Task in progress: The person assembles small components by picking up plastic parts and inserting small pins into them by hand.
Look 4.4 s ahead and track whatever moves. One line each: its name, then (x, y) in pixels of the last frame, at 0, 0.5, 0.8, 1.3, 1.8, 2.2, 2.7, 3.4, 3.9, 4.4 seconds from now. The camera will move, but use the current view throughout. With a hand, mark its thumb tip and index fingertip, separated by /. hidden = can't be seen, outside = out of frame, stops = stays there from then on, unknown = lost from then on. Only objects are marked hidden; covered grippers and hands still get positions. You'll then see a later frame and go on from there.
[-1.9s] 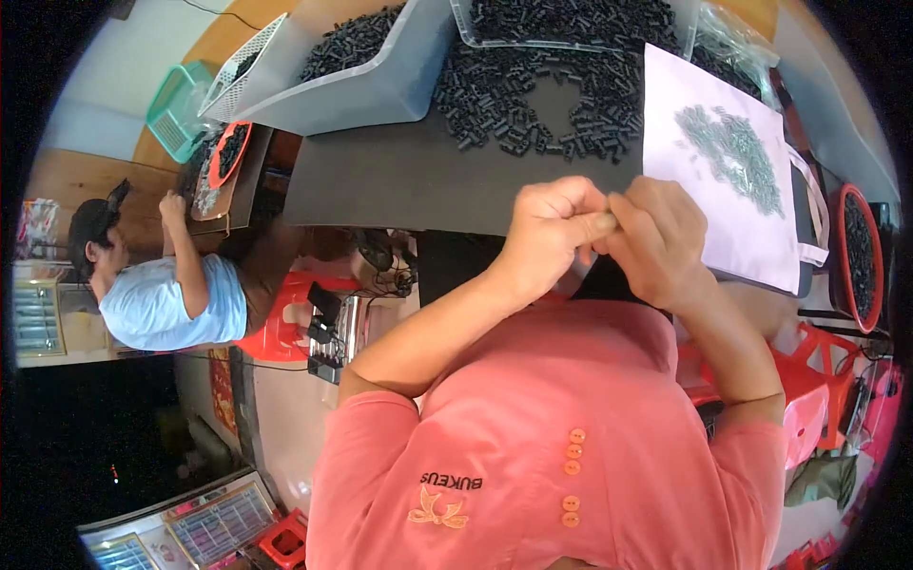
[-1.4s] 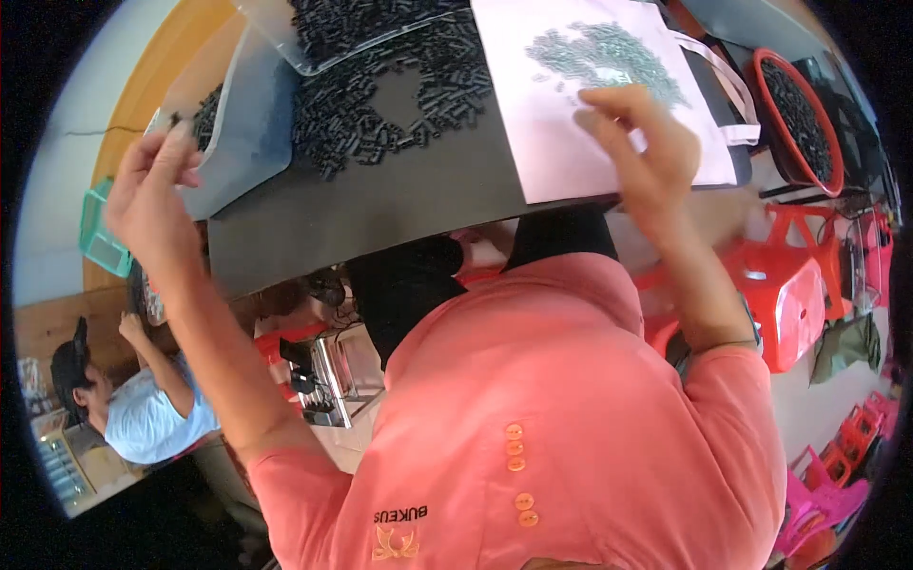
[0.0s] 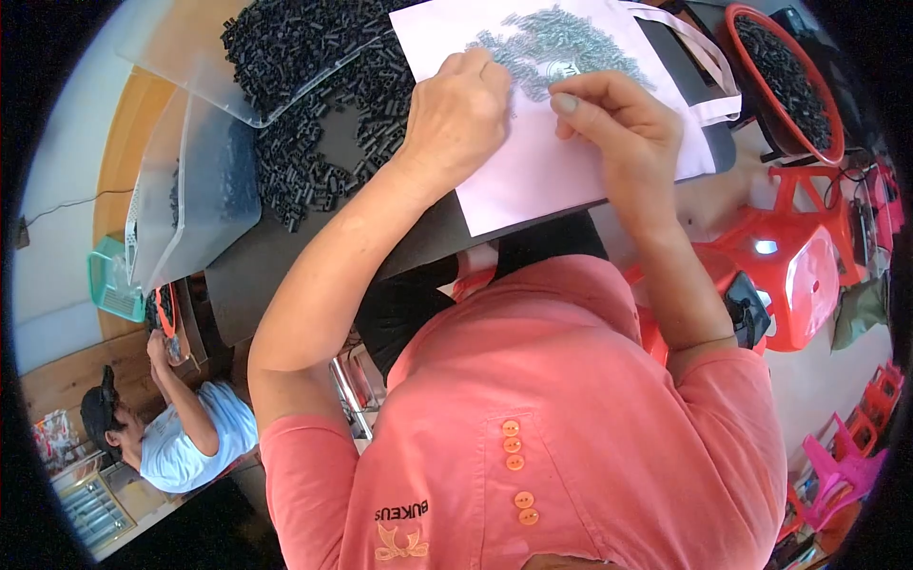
small metal spring: (549, 91) (506, 100) (490, 115) (495, 116) (496, 117) (492, 99) (472, 126) (440, 172) stops
small metal spring: hidden hidden hidden hidden (492, 120) (487, 103) (503, 167) hidden hidden hidden
left hand: (504, 94)/(501, 87) (491, 116)/(485, 112) (482, 124)/(476, 117) (494, 128)/(480, 125) (482, 118)/(490, 129) (472, 103)/(482, 116) (485, 169)/(495, 175) (355, 176)/(354, 170) (338, 169)/(342, 155) (346, 162)/(341, 154)
right hand: (560, 103)/(557, 96) (522, 99)/(532, 95) (502, 109)/(509, 121) (511, 108)/(511, 123) (511, 110)/(508, 120) (510, 105)/(508, 100) (510, 98)/(497, 84) (452, 171)/(445, 162) (456, 170)/(453, 163) (460, 170)/(459, 162)

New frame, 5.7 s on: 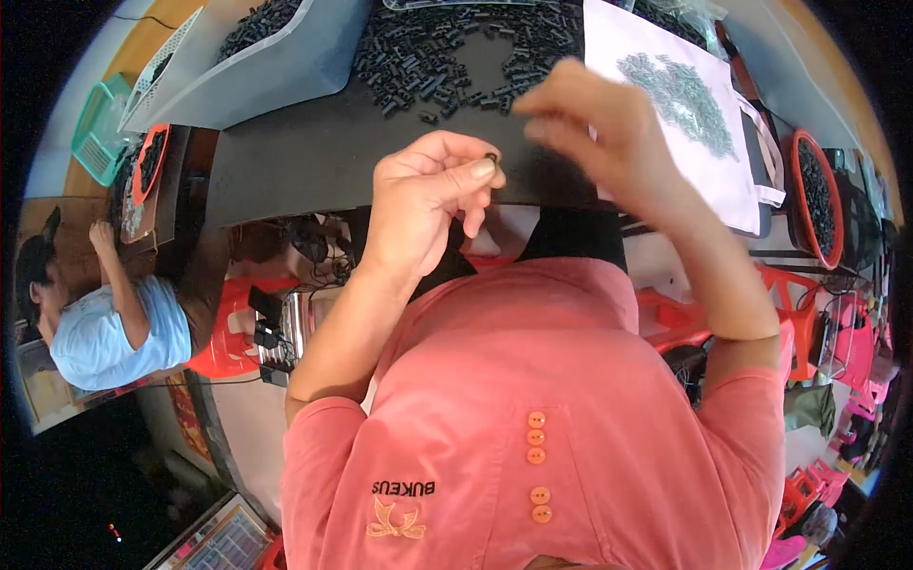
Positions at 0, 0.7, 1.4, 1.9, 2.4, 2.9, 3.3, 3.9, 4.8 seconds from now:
black plastic sleeve: (491, 158) (476, 160) (431, 114) (439, 118) (447, 123) (439, 116) hidden hidden (523, 102)
black plastic pin: hidden hidden hidden hidden hidden (440, 61) (435, 109) (492, 96) (526, 89)
left hand: (489, 161)/(493, 156) (472, 162)/(479, 152) (427, 115)/(438, 110) (438, 121)/(446, 112) (445, 127)/(450, 119) (438, 120)/(444, 111) (422, 40)/(433, 33) (473, 55)/(477, 46) (527, 107)/(522, 99)
right hand: (541, 130)/(535, 110) (479, 66)/(466, 59) (488, 42)/(455, 34) (475, 59)/(466, 52) (455, 70)/(450, 60) (457, 61)/(457, 52) (458, 113)/(453, 98) (508, 101)/(503, 85) (538, 91)/(529, 83)

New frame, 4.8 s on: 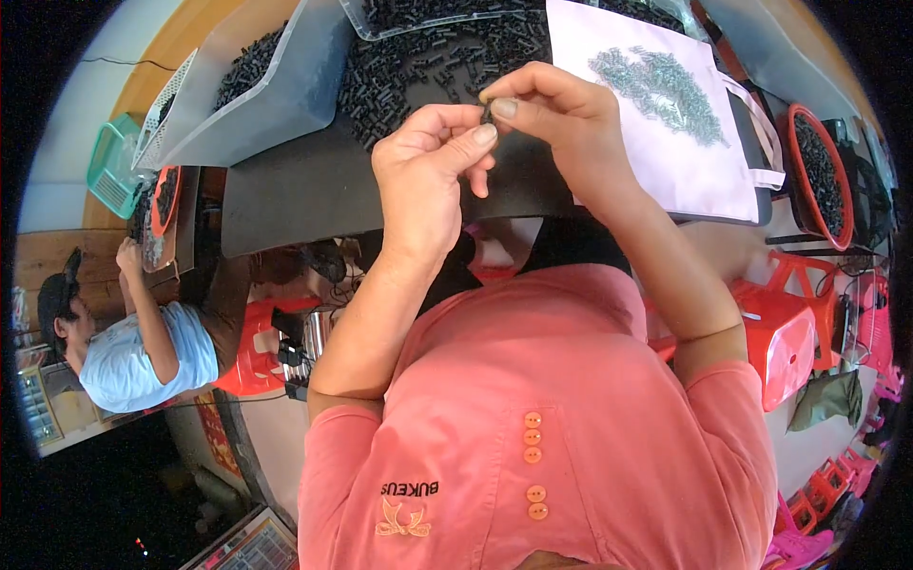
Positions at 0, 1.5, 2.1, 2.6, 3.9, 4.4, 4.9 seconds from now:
black plastic sleeve: (486, 120) (496, 143) (495, 143) (520, 152) hidden hidden hidden
black plastic pin: (488, 107) hidden (499, 134) hidden hidden hidden hidden
left hand: (489, 124)/(487, 116) (493, 154)/(487, 145) (494, 145)/(494, 141) (514, 154)/(518, 156) (435, 118)/(436, 111) (485, 117)/(480, 101) (493, 121)/(492, 103)
right hand: (499, 106)/(491, 99) (519, 149)/(519, 131) (516, 156)/(514, 120) (520, 166)/(520, 132) (602, 123)/(602, 118) (615, 105)/(617, 105) (587, 110)/(585, 108)

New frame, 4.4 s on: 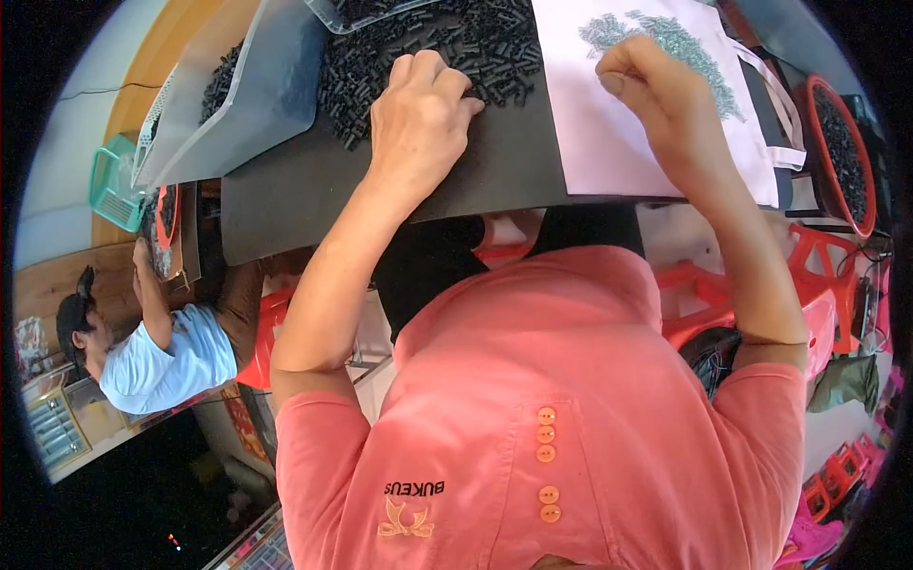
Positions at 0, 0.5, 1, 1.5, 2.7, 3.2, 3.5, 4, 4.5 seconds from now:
small metal spring: hidden (569, 83) (564, 103) (551, 113) hidden hidden hidden hidden hidden
black plastic sleeve: hidden hidden hidden (534, 123) (540, 143) (561, 159) hidden hidden hidden
left hand: (471, 102)/(464, 85) (480, 106)/(475, 87) (484, 115)/(483, 111) (521, 119)/(515, 106) (523, 139)/(516, 124) (547, 156)/(551, 148) (542, 167)/(551, 164) (538, 164)/(549, 161) (531, 150)/(543, 147)
right hand: (613, 79)/(616, 79) (581, 88)/(579, 85) (576, 101)/(570, 95) (565, 117)/(557, 99) (556, 152)/(555, 132) (575, 162)/(573, 153) (573, 174)/(570, 161) (566, 173)/(559, 159) (557, 165)/(552, 151)

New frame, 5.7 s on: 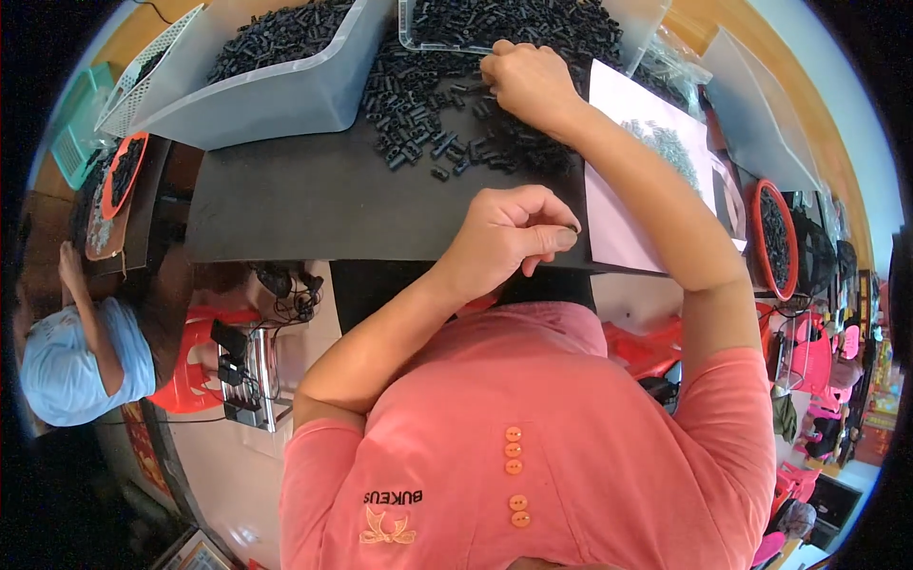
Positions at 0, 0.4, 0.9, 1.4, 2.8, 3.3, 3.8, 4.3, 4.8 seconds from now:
black plastic sleeve: (573, 228) (568, 224) (554, 197) (552, 199) hidden hidden hidden hidden hidden
left hand: (569, 237)/(571, 232) (567, 229)/(568, 226) (552, 203)/(553, 196) (550, 203)/(550, 193) (529, 200)/(530, 191) (575, 169)/(574, 168) (575, 161)/(573, 164) (572, 156)/(572, 161) (570, 153)/(571, 159)
right hand: (499, 85)/(496, 78) (525, 72)/(528, 72) (581, 181)/(573, 169) (578, 192)/(576, 177) (546, 214)/(558, 173) (592, 199)/(616, 184) (584, 199)/(610, 188) (581, 200)/(611, 192) (583, 202)/(611, 200)

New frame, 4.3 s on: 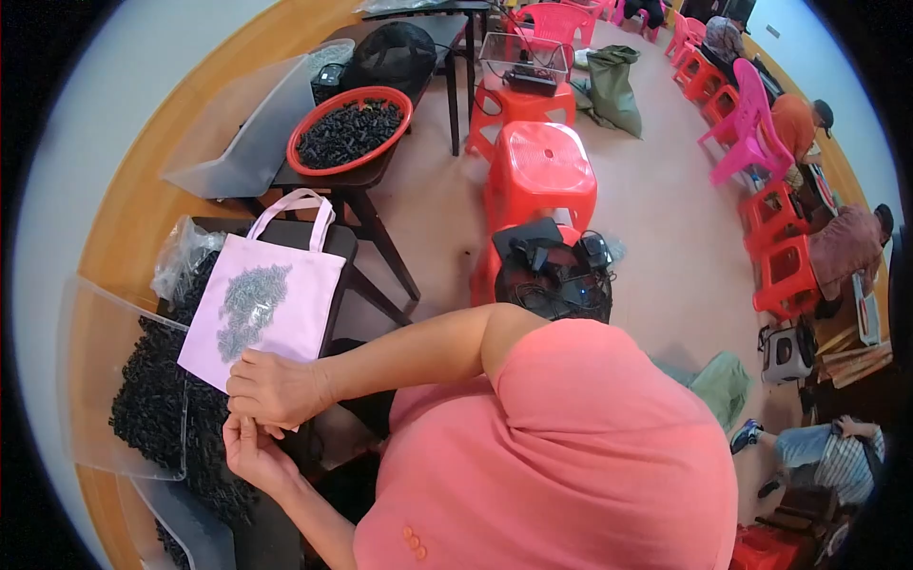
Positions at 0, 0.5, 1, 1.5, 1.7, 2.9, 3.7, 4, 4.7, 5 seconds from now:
black plastic sleeve: hidden hidden hidden hidden hidden hidden (254, 396) (261, 398) (174, 512) (153, 547)
left hand: (238, 413)/(244, 409) (237, 413)/(243, 408) (237, 415)/(241, 408) (237, 413)/(239, 409) (238, 412)/(241, 408) (242, 402)/(249, 394) (258, 402)/(262, 397) (265, 397)/(273, 399) (194, 486)/(197, 483) (154, 550)/(151, 550)
right hand: (261, 424)/(251, 407) (262, 424)/(255, 409) (262, 426)/(255, 411) (263, 427)/(253, 409) (266, 427)/(256, 408) (270, 408)/(251, 393) (270, 398)/(243, 393) (276, 401)/(254, 396) (260, 390)/(236, 376) (250, 363)/(238, 347)

